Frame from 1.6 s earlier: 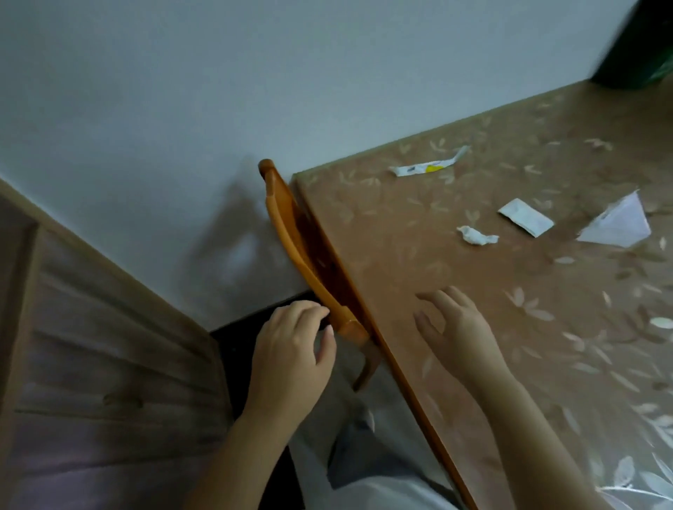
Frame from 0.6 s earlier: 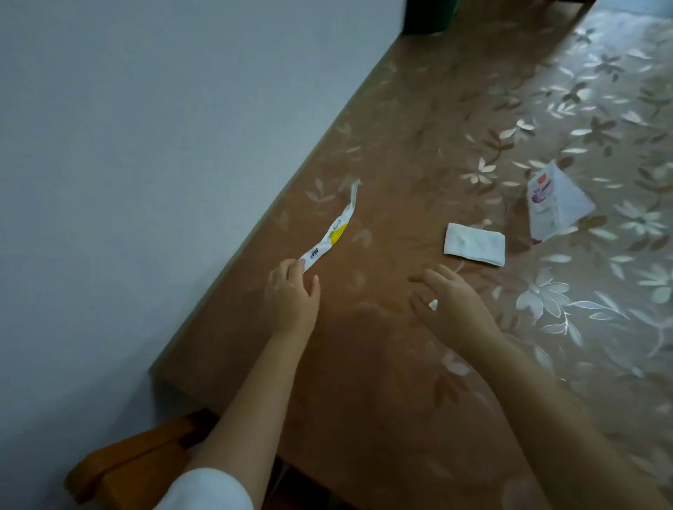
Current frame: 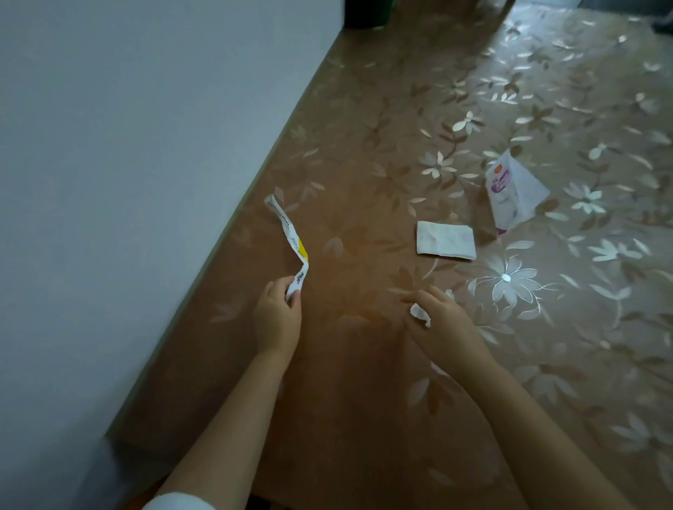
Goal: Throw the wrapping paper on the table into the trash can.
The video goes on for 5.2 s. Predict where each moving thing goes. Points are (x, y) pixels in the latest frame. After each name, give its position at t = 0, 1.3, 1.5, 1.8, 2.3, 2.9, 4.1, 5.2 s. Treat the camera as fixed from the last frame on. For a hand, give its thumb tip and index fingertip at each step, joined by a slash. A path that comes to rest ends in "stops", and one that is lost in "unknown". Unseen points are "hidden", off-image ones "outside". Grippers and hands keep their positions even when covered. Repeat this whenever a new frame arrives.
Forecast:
long white and yellow wrapper: (297, 247) (437, 360) (525, 413) outside outside outside outside outside
small crumpled white wrapper: (421, 313) (470, 400) (543, 447) outside outside outside outside outside
left hand: (294, 290)/(294, 278) (417, 399)/(426, 403) (501, 442)/(513, 452) outside unknown
right hand: (406, 311)/(400, 297) (496, 424)/(501, 428) (590, 490)/(602, 503) outside unknown

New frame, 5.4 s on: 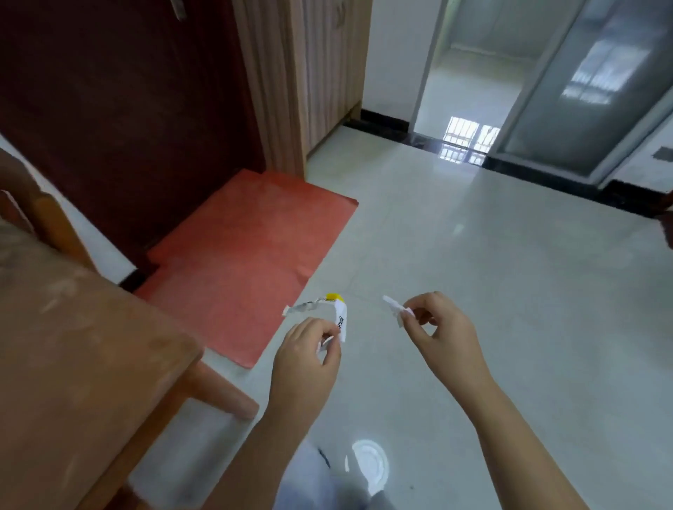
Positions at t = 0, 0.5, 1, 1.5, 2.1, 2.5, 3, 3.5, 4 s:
long white and yellow wrapper: (332, 309) (204, 156) (134, 115) (37, 77) outside outside outside outside hidden
small crumpled white wrapper: (396, 307) (242, 145) (172, 99) (75, 70) outside outside hidden hidden hidden
left hand: (333, 342)/(337, 341) (218, 174)/(220, 170) (148, 124)/(148, 120) (53, 83)/(54, 82) outside outside outside outside outside
right hand: (404, 314)/(404, 321) (248, 148)/(250, 148) (178, 102)/(180, 100) (80, 69)/(81, 70) outside outside outside outside outside

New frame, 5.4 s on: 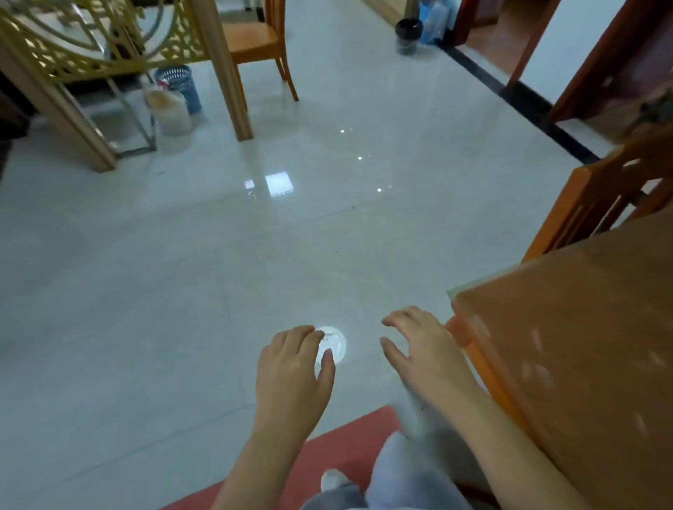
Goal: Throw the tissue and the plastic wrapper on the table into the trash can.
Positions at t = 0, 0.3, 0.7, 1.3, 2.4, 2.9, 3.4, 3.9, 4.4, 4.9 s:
left hand: (325, 353)/(322, 344) (301, 260)/(298, 262) (360, 117)/(357, 124) (462, 49)/(459, 59) outside outside outside outside outside outside
right hand: (383, 336)/(384, 321) (356, 256)/(358, 247) (389, 133)/(390, 131) (490, 69)/(490, 75) outside outside outside outside outside outside

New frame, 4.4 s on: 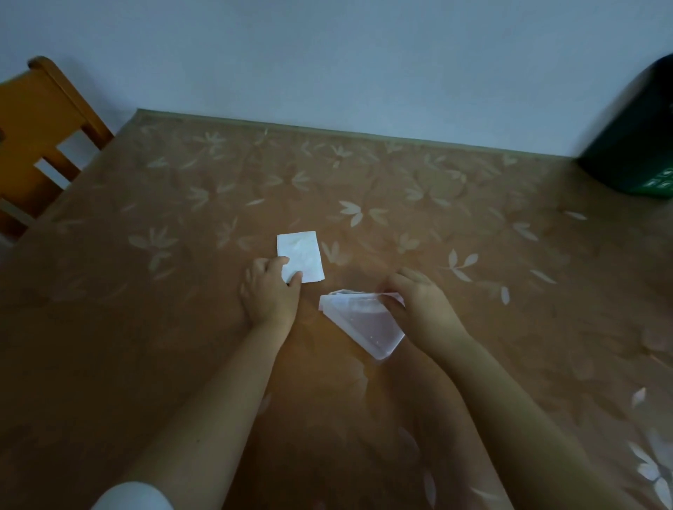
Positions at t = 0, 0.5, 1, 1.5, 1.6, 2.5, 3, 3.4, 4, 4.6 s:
folded white tissue: (301, 257) (298, 287) (191, 457) outside outside hidden hidden hidden hidden outside
translucent plastic wrapper: (365, 321) (364, 338) (345, 454) outside outside hidden hidden hidden hidden outside
left hand: (295, 269)/(284, 258) (286, 300)/(285, 298) (180, 492)/(173, 505) outside unknown
right hand: (385, 294)/(382, 292) (388, 311)/(381, 313) (377, 424)/(373, 428) outside outside unknown

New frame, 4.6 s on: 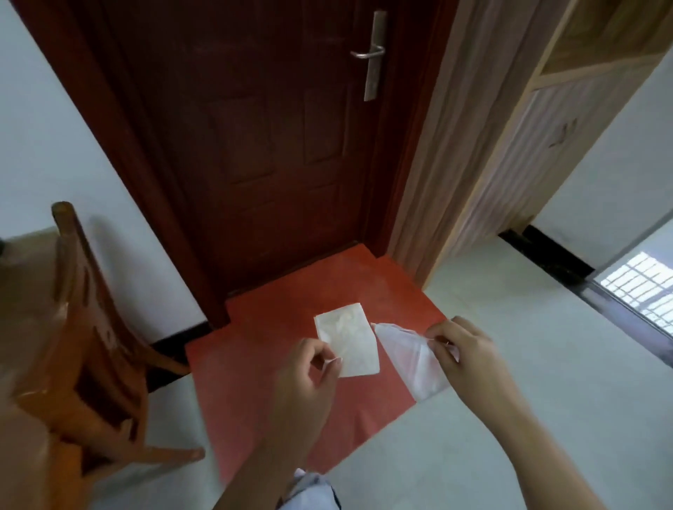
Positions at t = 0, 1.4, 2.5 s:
folded white tissue: (348, 340) outside outside
translucent plastic wrapper: (413, 358) (39, 163) outside
left hand: (342, 357)/(334, 362) outside outside
right hand: (438, 344)/(429, 344) (42, 146)/(35, 146) outside

